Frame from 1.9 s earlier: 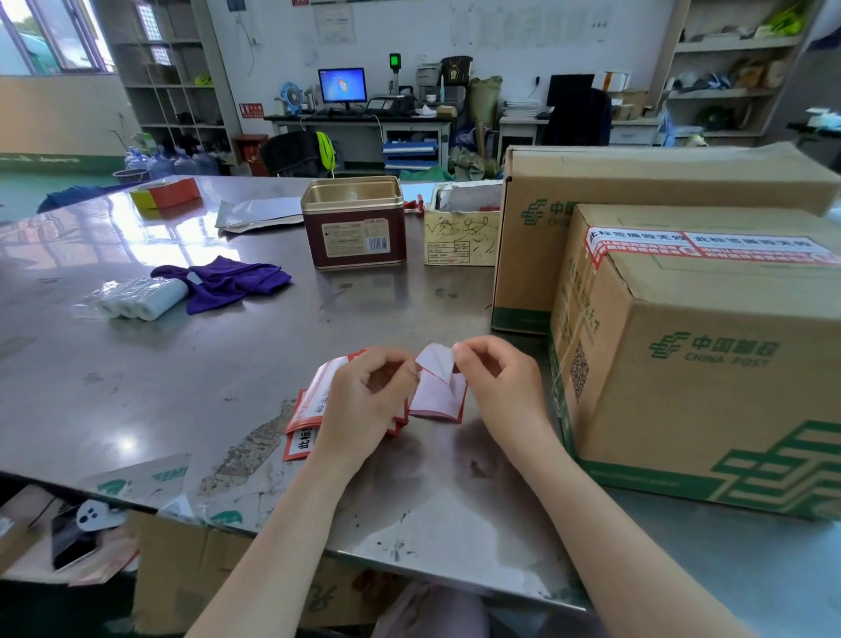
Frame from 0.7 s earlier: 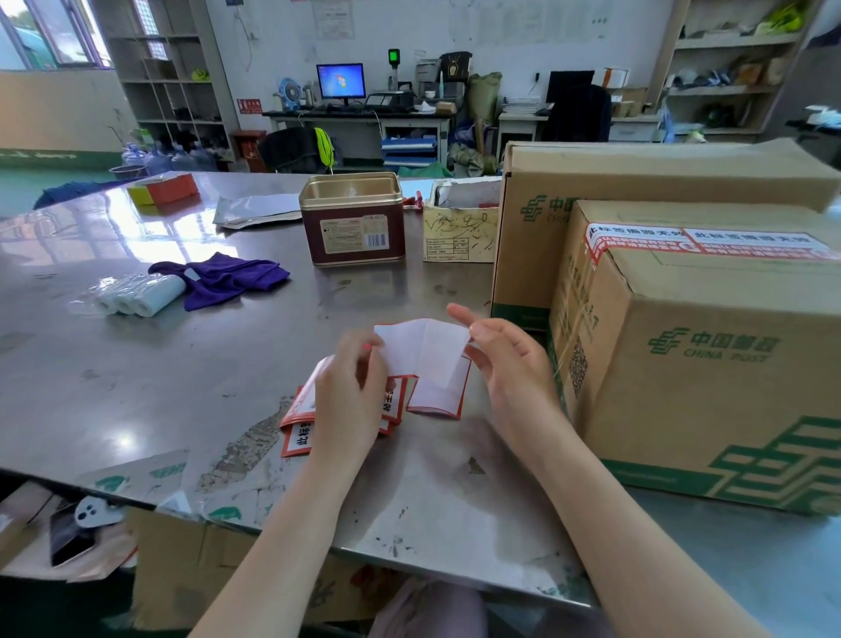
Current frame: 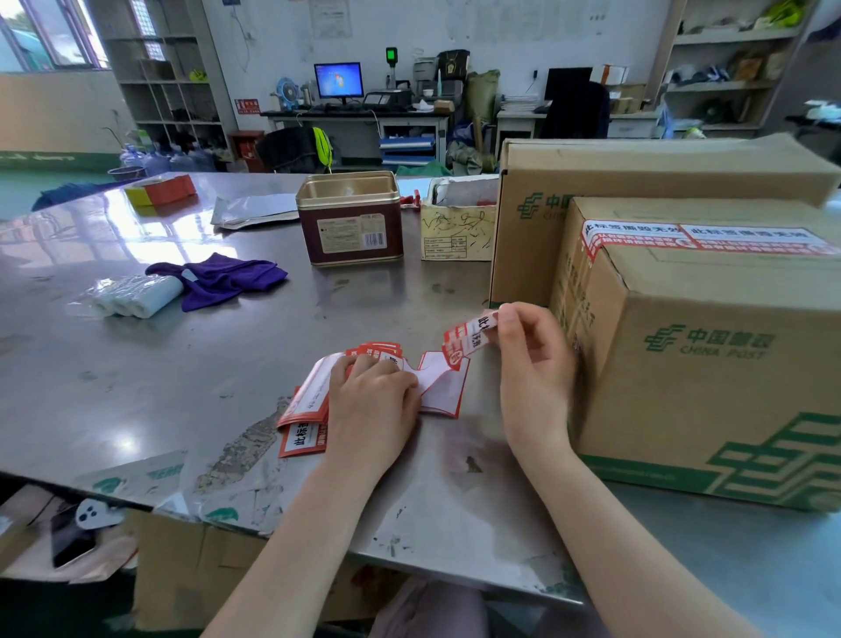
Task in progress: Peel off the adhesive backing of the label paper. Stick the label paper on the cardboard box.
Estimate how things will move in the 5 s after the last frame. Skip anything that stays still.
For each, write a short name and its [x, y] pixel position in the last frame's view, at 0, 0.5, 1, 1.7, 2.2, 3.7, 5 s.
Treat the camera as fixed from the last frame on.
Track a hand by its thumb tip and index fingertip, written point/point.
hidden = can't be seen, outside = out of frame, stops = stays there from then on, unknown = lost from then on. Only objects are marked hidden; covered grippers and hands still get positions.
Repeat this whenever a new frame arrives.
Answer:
red and white label sticker: [469, 337] [448, 342] [434, 349] [389, 276] [687, 88] outside outside
left hand: [412, 386]/[409, 408] [409, 360]/[400, 331] [396, 336]/[394, 334] [347, 272]/[357, 281] [574, 104]/[570, 127] [780, 214]/[803, 224] outside
right hand: [503, 307]/[495, 313] [470, 343]/[462, 324] [466, 333]/[476, 300] [437, 253]/[433, 264] [765, 14]/[730, 84] outside outside

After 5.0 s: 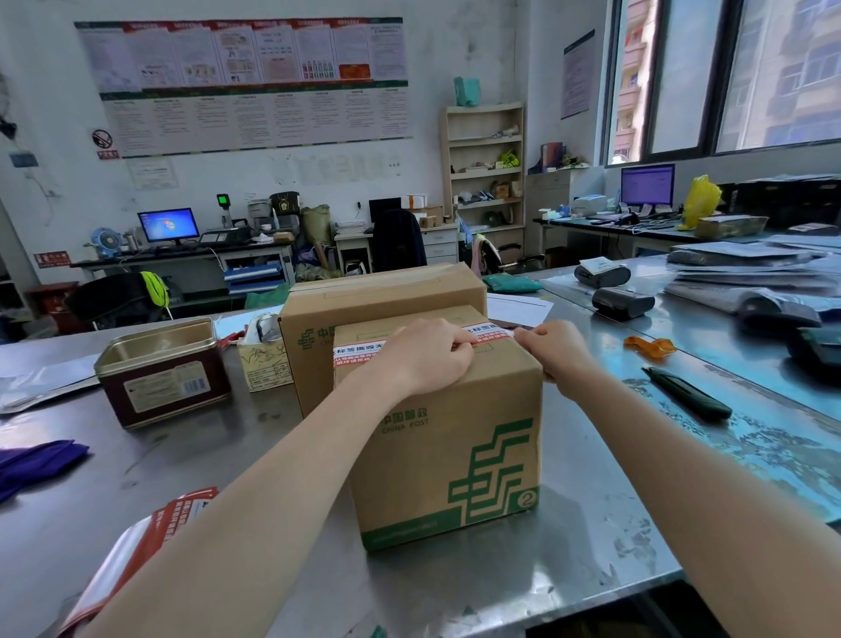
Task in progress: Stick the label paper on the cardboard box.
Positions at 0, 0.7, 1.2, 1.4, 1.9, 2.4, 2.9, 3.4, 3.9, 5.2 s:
red and white label sticker: [489, 334] [484, 333] [474, 333] [473, 333] [476, 335] [613, 329] [636, 297] [621, 288] stops
small China Post cardboard box: [444, 428] [444, 428] [444, 428] [442, 427] [444, 424] [577, 421] [615, 372] [603, 358] [622, 354] [622, 354]
large China Post cardboard box: [368, 310] [368, 310] [368, 310] [368, 310] [368, 310] [368, 310] [368, 310] [368, 310] [397, 339] [413, 426]
left hand: [466, 340]/[481, 339] [467, 344]/[480, 341] [434, 333]/[417, 360] [400, 343]/[392, 350] [376, 347]/[358, 338] [505, 348]/[505, 348] [556, 309]/[560, 313] [543, 293]/[542, 294] [346, 272]/[351, 280] [279, 364]/[270, 340]
right hand: [519, 332]/[530, 355] [523, 380]/[528, 386] [488, 330]/[492, 345] [488, 328]/[487, 348] [500, 333]/[496, 345] [634, 325]/[626, 333] [660, 296]/[661, 301] [656, 285]/[643, 286] [460, 286]/[468, 270] [498, 330]/[519, 299]

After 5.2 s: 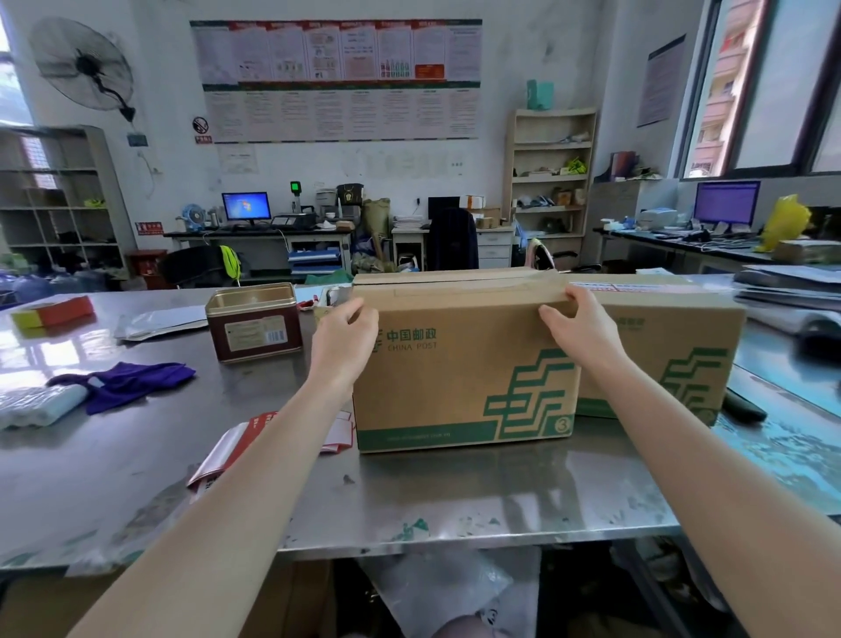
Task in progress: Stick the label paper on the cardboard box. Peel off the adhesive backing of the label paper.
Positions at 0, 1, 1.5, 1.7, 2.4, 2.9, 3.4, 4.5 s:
large China Post cardboard box: [467, 364] [395, 358] stops
red and white label sticker: hidden [265, 436] [270, 432] [269, 432] [261, 433] [262, 429] [250, 402] [269, 424]
left hand: [368, 305]/[359, 289] [266, 434]/[250, 418] [249, 435]/[243, 424] [249, 436]/[242, 430] [251, 435]/[239, 428] [248, 430]/[237, 440] [231, 414]/[230, 419] [239, 405]/[238, 398]
right hand: [545, 302]/[567, 280] [290, 423]/[279, 416] [297, 418]/[287, 405] [287, 424]/[283, 405] [287, 431]/[273, 421] [287, 426]/[277, 421] [279, 419]/[278, 410] [287, 406]/[271, 398]

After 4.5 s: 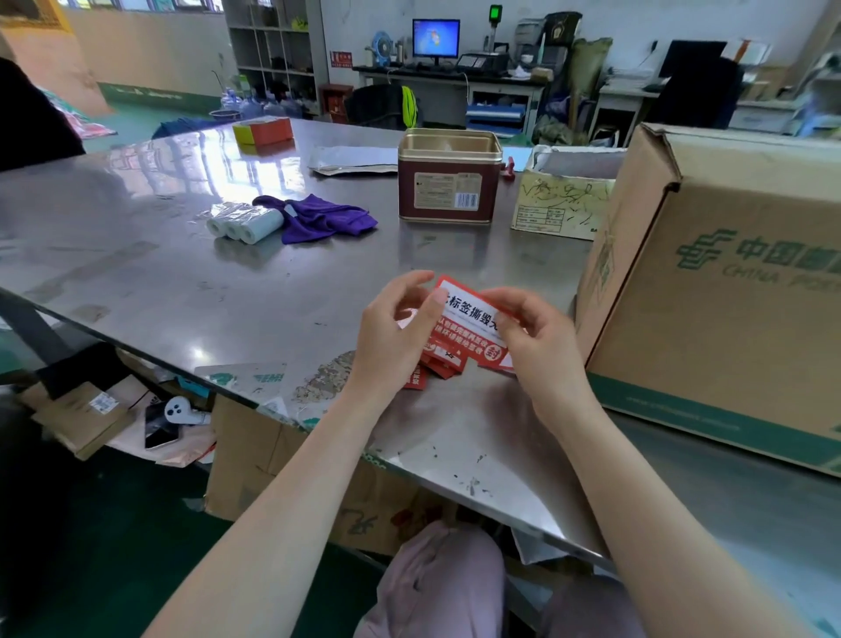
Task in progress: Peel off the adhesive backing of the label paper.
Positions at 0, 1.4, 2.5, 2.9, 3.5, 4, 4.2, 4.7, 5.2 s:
white label backing paper: hidden hidden hidden hidden hidden hidden hidden [459, 315] [416, 308]
left hand: [440, 289]/[438, 278] [447, 306]/[463, 317] [455, 320]/[471, 322] [454, 315]/[470, 318] [454, 317]/[468, 322] [457, 317]/[472, 317] [463, 323]/[478, 320] [446, 313]/[456, 319] [382, 297]/[391, 313]
right hand: [497, 306]/[483, 292] [456, 330]/[455, 305] [483, 330]/[464, 317] [481, 327]/[463, 315] [482, 326]/[463, 316] [470, 323]/[460, 318] [463, 321]/[461, 321] [494, 305]/[482, 313] [500, 306]/[483, 316]

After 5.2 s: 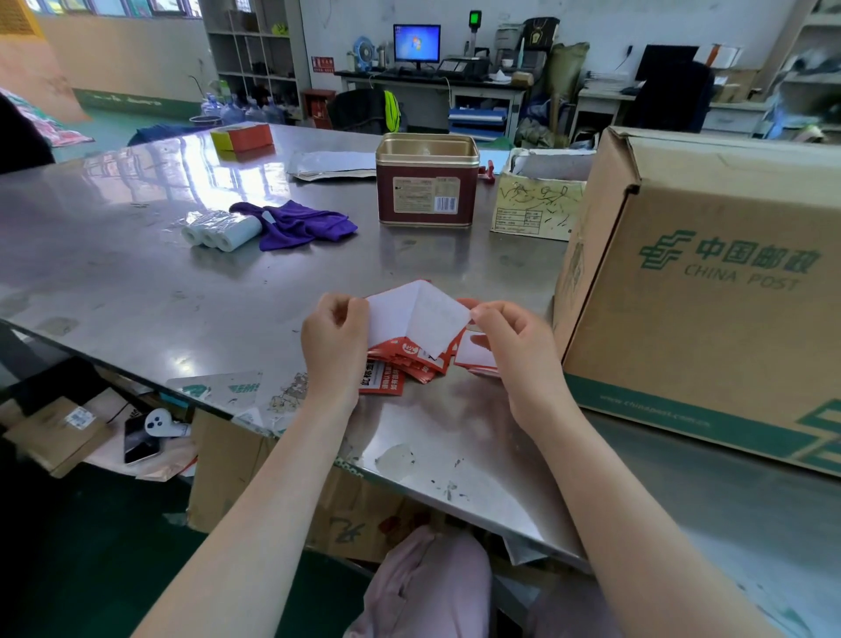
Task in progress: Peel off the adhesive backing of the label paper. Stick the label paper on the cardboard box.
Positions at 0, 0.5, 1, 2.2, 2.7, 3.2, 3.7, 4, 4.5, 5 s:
red and white label sticker: [439, 320] [452, 320] [451, 309] [575, 198] [646, 18] [656, 86] [645, 129] [644, 141] [653, 145] [662, 141]
white label backing paper: [392, 313] [390, 317] [385, 298] [490, 353] stops
left hand: [357, 304]/[367, 319] [364, 316]/[387, 314] [361, 305]/[370, 291] [539, 138]/[562, 160] outside [606, 73]/[601, 92] [594, 123]/[557, 145] [592, 140]/[560, 161] [616, 157]/[607, 185] [629, 110]/[672, 122]
right hand: [474, 310]/[457, 320] [482, 299]/[476, 314] [492, 295]/[480, 306] [631, 116]/[610, 138] outside [750, 43]/[732, 101] [728, 95]/[710, 135] [719, 109]/[720, 138] [714, 118]/[717, 147] [710, 121]/[717, 146]

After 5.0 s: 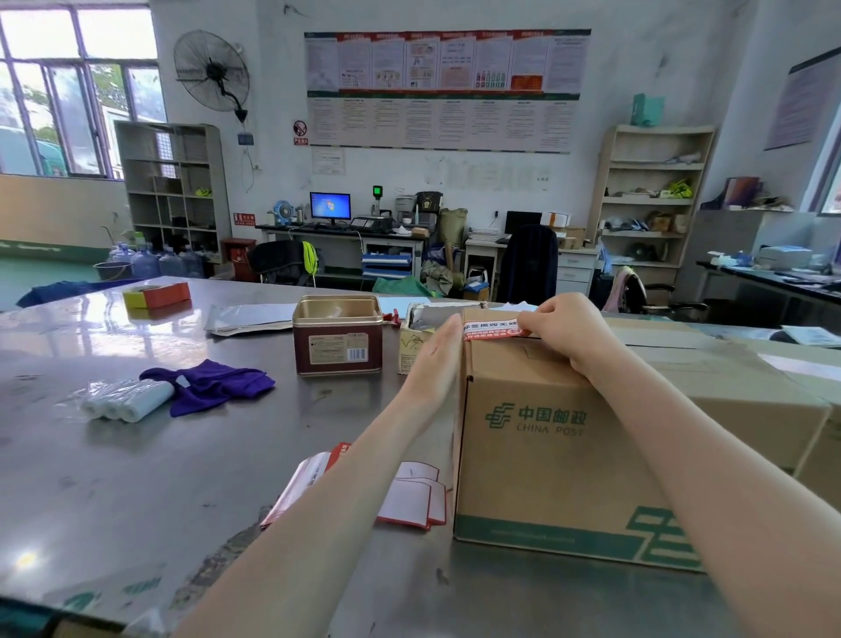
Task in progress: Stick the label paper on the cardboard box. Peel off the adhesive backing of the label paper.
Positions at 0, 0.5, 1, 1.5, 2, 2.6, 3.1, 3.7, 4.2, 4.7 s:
red and white label sticker: [352, 479] [352, 479] [352, 479] [352, 479] [352, 479] [352, 479] [352, 479] [350, 479] [356, 472] [352, 439]
left hand: [463, 315]/[490, 321] [466, 316]/[489, 323] [470, 337]/[476, 322] [499, 309]/[504, 329] [549, 315]/[549, 346] [466, 326]/[484, 323] [385, 371]/[405, 364] [355, 473]/[353, 451] [355, 469]/[351, 422] [343, 419]/[344, 413]
right hand: [514, 317]/[522, 331] [518, 326]/[537, 337] [522, 330]/[548, 337] [564, 305]/[567, 328] [570, 300]/[563, 315] [518, 334]/[495, 342] [435, 371]/[408, 365] [385, 468]/[367, 466] [394, 485]/[374, 485] [390, 478]/[373, 477]

